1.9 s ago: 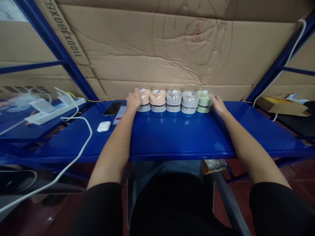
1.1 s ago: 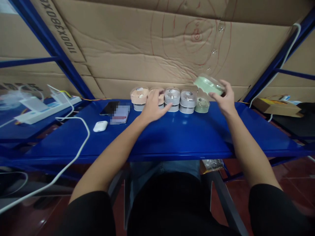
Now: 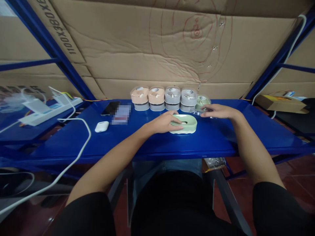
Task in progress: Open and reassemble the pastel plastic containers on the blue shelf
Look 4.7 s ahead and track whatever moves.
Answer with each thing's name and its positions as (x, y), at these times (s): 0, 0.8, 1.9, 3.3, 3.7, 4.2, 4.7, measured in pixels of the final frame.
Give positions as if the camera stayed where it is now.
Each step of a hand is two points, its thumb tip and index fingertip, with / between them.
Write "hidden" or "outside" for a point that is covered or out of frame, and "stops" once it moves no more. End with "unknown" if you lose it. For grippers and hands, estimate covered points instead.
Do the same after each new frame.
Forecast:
green plastic container: (184, 123) (163, 112) (182, 124) (214, 102) stops
green plastic container: (202, 103) (202, 103) (202, 103) (202, 103) (202, 104) (216, 128) (201, 131)
clear plastic lid: (202, 111) (199, 117) (183, 121) (215, 99) hidden hidden hidden
clear plastic lid: hidden hidden hidden hidden hidden (216, 125) (202, 127)
left hand: (183, 129)/(182, 126) (160, 122)/(157, 115) (180, 138)/(179, 106) (181, 131)/(181, 113) (181, 131)/(181, 113) (181, 132)/(181, 113) (182, 138)/(182, 112)
right hand: (200, 116)/(199, 113) (199, 128)/(194, 112) (181, 134)/(175, 114) (217, 99)/(220, 99) (198, 110)/(201, 97) (195, 115)/(206, 110) (186, 126)/(196, 118)

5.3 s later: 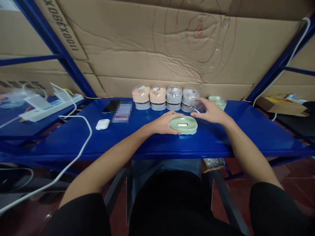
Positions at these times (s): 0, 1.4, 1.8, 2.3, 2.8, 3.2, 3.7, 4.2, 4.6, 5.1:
green plastic container: (183, 125) (186, 125) (185, 125) (185, 125) (186, 125) (209, 113) (204, 102) (207, 103) stops
lavender-grey plastic container: (190, 96) (190, 96) (190, 96) (190, 96) (190, 96) (190, 96) (190, 96) (189, 97) (193, 94) (182, 120)
clear plastic lid: (195, 106) (202, 109) (185, 123) (183, 122) (184, 123) (208, 111) hidden hidden hidden hidden
clear plastic lid: hidden hidden hidden hidden hidden hidden hidden hidden (193, 91) (182, 118)
left hand: (180, 135)/(186, 117) (181, 136)/(184, 117) (182, 139)/(182, 108) (180, 139)/(180, 108) (181, 138)/(181, 109) (181, 132)/(181, 110) (181, 132)/(181, 112) (181, 132)/(182, 113) (179, 115)/(174, 100) (182, 133)/(181, 108)
right hand: (189, 116)/(192, 101) (196, 116)/(200, 103) (183, 134)/(176, 116) (182, 133)/(175, 115) (181, 132)/(179, 115) (208, 116)/(209, 109) (201, 100)/(201, 95) (184, 108)/(186, 94) (192, 102)/(195, 85) (181, 133)/(174, 114)

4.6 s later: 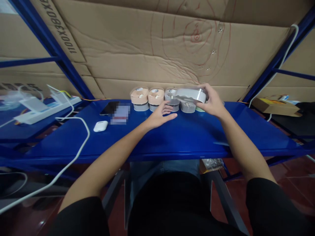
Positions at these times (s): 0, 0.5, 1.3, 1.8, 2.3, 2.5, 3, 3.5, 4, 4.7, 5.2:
lavender-grey plastic container: (190, 96) (179, 121) (174, 113) (169, 109) (182, 124) (182, 126) (181, 123) (180, 120) (217, 91) (217, 97) (217, 97)
clear plastic lid: (190, 92) (179, 119) (199, 116) (200, 117) (201, 112) (190, 113) (181, 120) (180, 118) (217, 89) hidden hidden
left hand: (177, 117)/(172, 101) (180, 134)/(179, 109) (172, 114)/(169, 117) (169, 118)/(162, 115) (181, 135)/(180, 117) (179, 138)/(179, 109) (180, 136)/(177, 106) (179, 132)/(175, 106) (175, 119)/(172, 102) (174, 119)/(174, 108) (174, 117)/(174, 114)
right hand: (190, 103)/(192, 87) (179, 134)/(172, 115) (198, 125)/(195, 113) (196, 124)/(196, 114) (194, 120)/(194, 110) (188, 125)/(182, 107) (179, 134)/(173, 114) (181, 133)/(174, 112) (212, 94)/(223, 88) (180, 98)/(186, 83) (177, 114)/(183, 100)

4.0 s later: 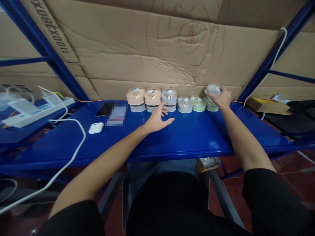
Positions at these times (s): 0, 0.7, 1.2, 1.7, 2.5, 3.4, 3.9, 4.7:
lavender-grey plastic container: (214, 91) (214, 98) stops
lavender-grey plastic container: (185, 105) (185, 105) (182, 104) (183, 120) (175, 113) (183, 127) (182, 125) (179, 123)
clear plastic lid: hidden hidden hidden (182, 117) (195, 115) (193, 115) (193, 111) (179, 120)
left hand: (173, 119)/(169, 103) (172, 119)/(171, 108) (171, 117)/(171, 114) (175, 127)/(171, 105) (171, 121)/(170, 119) (178, 137)/(177, 129) (178, 137)/(180, 118) (176, 135)/(175, 111)
right hand: (209, 94)/(219, 88) (177, 98)/(183, 83) (174, 114)/(180, 100) (178, 127)/(176, 113) (191, 124)/(189, 110) (192, 124)/(189, 111) (192, 118)/(191, 104) (180, 130)/(171, 114)

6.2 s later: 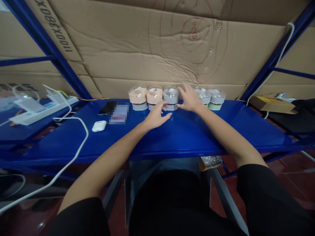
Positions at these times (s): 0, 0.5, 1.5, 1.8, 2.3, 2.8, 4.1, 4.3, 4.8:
lavender-grey plastic container: (170, 96) (181, 99) (182, 121) (182, 123) (167, 113) (184, 124) (184, 122) stops
clear plastic lid: hidden (181, 96) (182, 118) (194, 109) (195, 115) (198, 108) (184, 119) stops
left hand: (170, 114)/(170, 105) (167, 109)/(165, 100) (180, 134)/(179, 111) (178, 132)/(180, 125) (164, 121)/(162, 117) (178, 133)/(180, 125) (179, 133)/(174, 116) (180, 133)/(174, 117) (174, 129)/(171, 117)
right hand: (176, 105)/(176, 88) (184, 107)/(180, 93) (182, 129)/(175, 113) (191, 111)/(192, 110) (194, 124)/(192, 110) (193, 115)/(194, 101) (182, 128)/(178, 112) (183, 128)/(179, 113) (184, 133)/(179, 112)

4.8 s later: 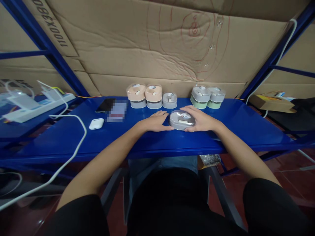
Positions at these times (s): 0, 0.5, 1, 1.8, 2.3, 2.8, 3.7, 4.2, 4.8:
lavender-grey plastic container: (182, 119) (191, 112) (185, 101) stops
lavender-grey plastic container: (170, 100) (170, 100) (170, 100) (174, 112) (173, 118) (177, 119) (177, 121) (178, 121) (178, 116)
clear plastic lid: (182, 117) (191, 109) hidden hidden hidden hidden hidden hidden hidden
clear plastic lid: hidden hidden hidden (174, 108) (173, 114) (198, 109) (195, 112) (181, 112) (178, 113)
left hand: (173, 128)/(170, 115) (174, 125)/(174, 120) (174, 126)/(174, 120) (162, 109)/(164, 110) (174, 128)/(173, 104) (174, 127)/(176, 122) (173, 130)/(172, 123) (175, 133)/(173, 106) (171, 123)/(168, 107)
right hand: (183, 132)/(178, 110) (183, 118)/(194, 107) (187, 111)/(187, 109) (166, 111)/(174, 102) (173, 125)/(169, 107) (189, 113)/(193, 111) (191, 120)/(191, 110) (180, 123)/(177, 107) (177, 124)/(176, 108)

